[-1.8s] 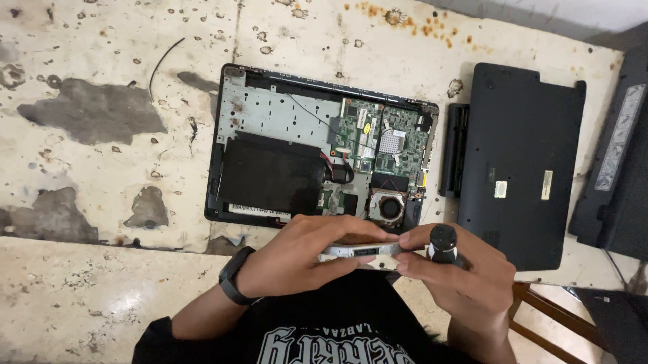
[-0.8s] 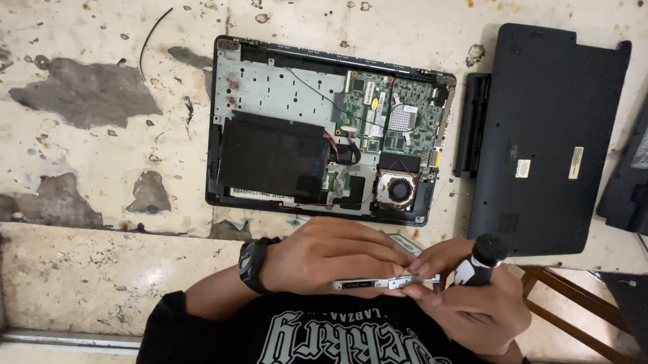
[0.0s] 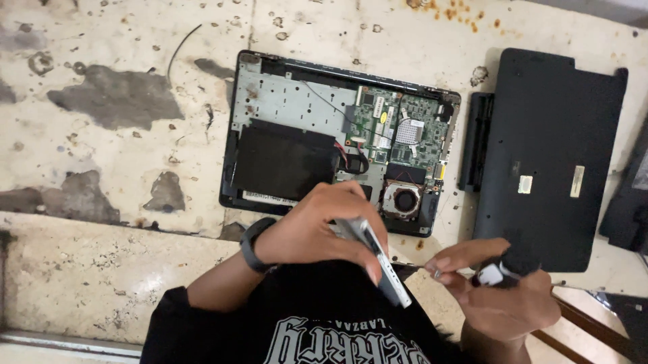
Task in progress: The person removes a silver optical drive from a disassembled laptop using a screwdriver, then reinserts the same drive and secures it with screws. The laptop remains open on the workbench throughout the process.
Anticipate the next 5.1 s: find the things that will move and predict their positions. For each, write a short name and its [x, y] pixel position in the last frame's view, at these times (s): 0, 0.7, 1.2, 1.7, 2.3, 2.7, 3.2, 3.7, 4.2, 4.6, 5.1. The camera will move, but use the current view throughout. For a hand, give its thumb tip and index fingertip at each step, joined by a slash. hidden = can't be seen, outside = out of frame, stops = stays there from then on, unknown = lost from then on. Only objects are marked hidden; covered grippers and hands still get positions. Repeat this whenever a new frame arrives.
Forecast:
silver optical drive: [379, 261] [351, 298] [351, 285] [346, 297] [339, 302] [335, 248] [323, 185] [345, 191] [343, 198] [358, 236] [380, 211]
black and white screwdriver: [500, 271] [442, 323] [441, 312] [450, 303] [432, 332] [506, 264] [491, 237] [486, 237] [473, 235] [465, 208] [486, 170]
small metal bracket: [436, 272] hidden hidden hidden hidden hidden [443, 232] [439, 233] [425, 232] hidden hidden
left hand: [381, 279]/[387, 251] [390, 263]/[428, 258] [395, 258]/[434, 265] [393, 266]/[432, 262] [383, 287]/[432, 266] [371, 201]/[412, 221] [341, 151]/[356, 153] [348, 154]/[369, 154] [352, 150]/[374, 161] [388, 199]/[412, 211] [346, 177]/[413, 191]
right hand: [462, 298]/[456, 288] [422, 304]/[407, 281] [442, 303]/[410, 277] [417, 297]/[406, 279] [405, 322]/[390, 299] [525, 273]/[468, 266] [442, 238]/[461, 270] [439, 240]/[457, 267] [435, 235]/[446, 262] [430, 235]/[459, 254] [439, 176]/[462, 210]

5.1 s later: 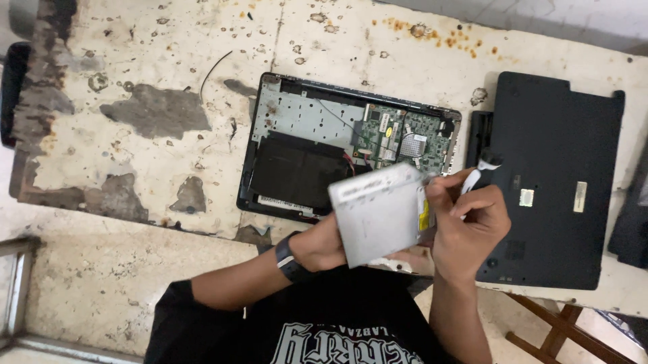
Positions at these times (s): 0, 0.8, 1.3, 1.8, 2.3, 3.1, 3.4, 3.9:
silver optical drive: [381, 214] [403, 176] [396, 178] [395, 200] [394, 206] [388, 207] [386, 209] [385, 215]
black and white screwdriver: [476, 177] [507, 200] [521, 222] [481, 203] [474, 202] [459, 207] [450, 210] [453, 235]
small metal bracket: hidden [471, 192] [459, 218] [432, 227] [430, 228] [418, 229] [412, 231] [408, 236]
left hand: [350, 183]/[412, 197] [373, 189]/[378, 161] [365, 177]/[378, 150] [371, 185]/[387, 173] [375, 190]/[394, 182] [369, 192]/[388, 182] [367, 192]/[387, 183] [364, 197]/[386, 190]
right hand: [434, 183]/[455, 214] [476, 205]/[489, 227] [464, 227]/[491, 249] [442, 228]/[472, 251] [443, 237]/[466, 249] [430, 241]/[449, 253] [426, 241]/[442, 253] [437, 253]/[420, 229]

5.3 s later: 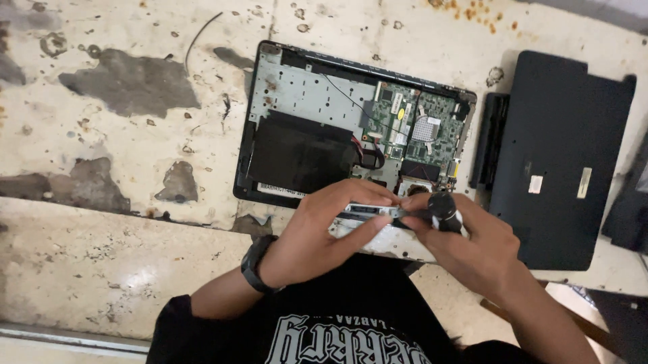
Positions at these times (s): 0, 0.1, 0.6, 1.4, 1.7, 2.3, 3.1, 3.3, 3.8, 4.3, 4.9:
silver optical drive: [379, 211] [376, 214] [387, 220] [375, 226] [375, 225] [376, 222] [394, 215] [393, 216] [387, 216] [387, 217] [392, 213]
black and white screwdriver: [447, 215] [439, 223] [453, 196] [438, 210] [438, 211] [439, 213] [460, 173] [448, 173] [444, 174] [442, 182] [440, 184]
left hand: [385, 223]/[387, 208] [389, 224]/[386, 213] [392, 227]/[381, 221] [392, 239]/[379, 217] [388, 233]/[377, 218] [389, 228]/[383, 217] [391, 225]/[389, 217] stops
right hand: [409, 228]/[407, 212] [407, 227]/[403, 213] [421, 232]/[455, 251] [407, 239]/[432, 255] [407, 240]/[422, 255] [406, 238]/[411, 245] [428, 221]/[461, 224] [421, 222]/[454, 218] [416, 221]/[454, 215] [415, 223]/[454, 223] [415, 225]/[451, 229]

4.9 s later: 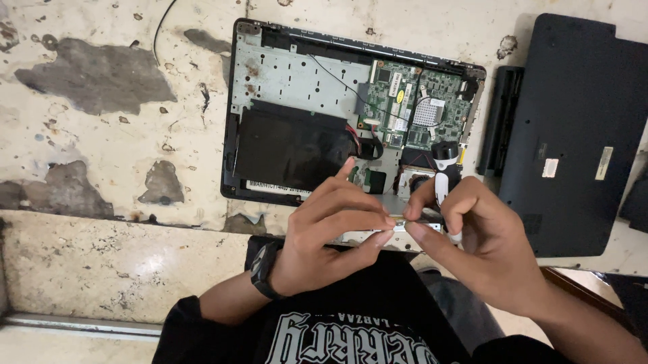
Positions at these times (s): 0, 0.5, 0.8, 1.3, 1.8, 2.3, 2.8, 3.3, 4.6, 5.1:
silver optical drive: [391, 217] [386, 222] [385, 224] [383, 227] [376, 224] [390, 222] [381, 226] [378, 220] [378, 226] [377, 229]
black and white screwdriver: [446, 182] [443, 182] [442, 182] [447, 191] [435, 171] [462, 159] [440, 172] [445, 165] [425, 168] [425, 170]
left hand: [389, 232]/[387, 228] [391, 233]/[385, 223] [391, 232]/[384, 226] [393, 234]/[384, 226] [389, 234]/[380, 212] [385, 226]/[381, 220] [384, 226]/[365, 206] [387, 236]/[373, 209] [386, 239]/[385, 220] [387, 244]/[384, 223]
right hand: [417, 229]/[458, 235] [415, 226]/[459, 233] [414, 227]/[457, 236] [412, 235]/[450, 253] [407, 216]/[455, 227] [429, 211]/[455, 211] [412, 218]/[384, 199] [415, 227]/[412, 226] [402, 223]/[396, 226] [402, 229]/[391, 226]

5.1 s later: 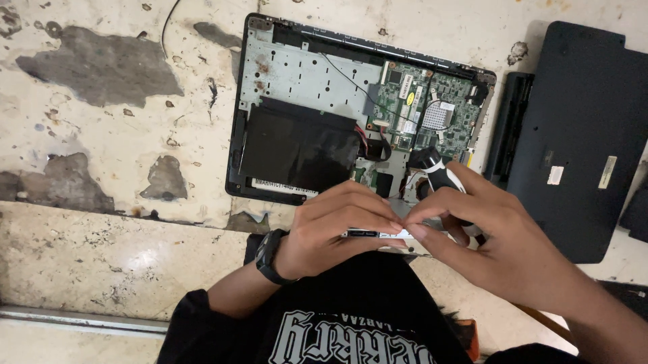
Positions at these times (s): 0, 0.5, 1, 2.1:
silver optical drive: [389, 233] [390, 216] [387, 222] [400, 166]
black and white screwdriver: [439, 175] [467, 180] [576, 183] [536, 196]
left hand: [398, 248]/[397, 227] [381, 235]/[382, 204] [362, 176]/[389, 158] [430, 152]/[453, 115]
right hand: [414, 233]/[403, 230] [420, 225]/[414, 214] [558, 202]/[538, 208] [523, 218]/[504, 219]

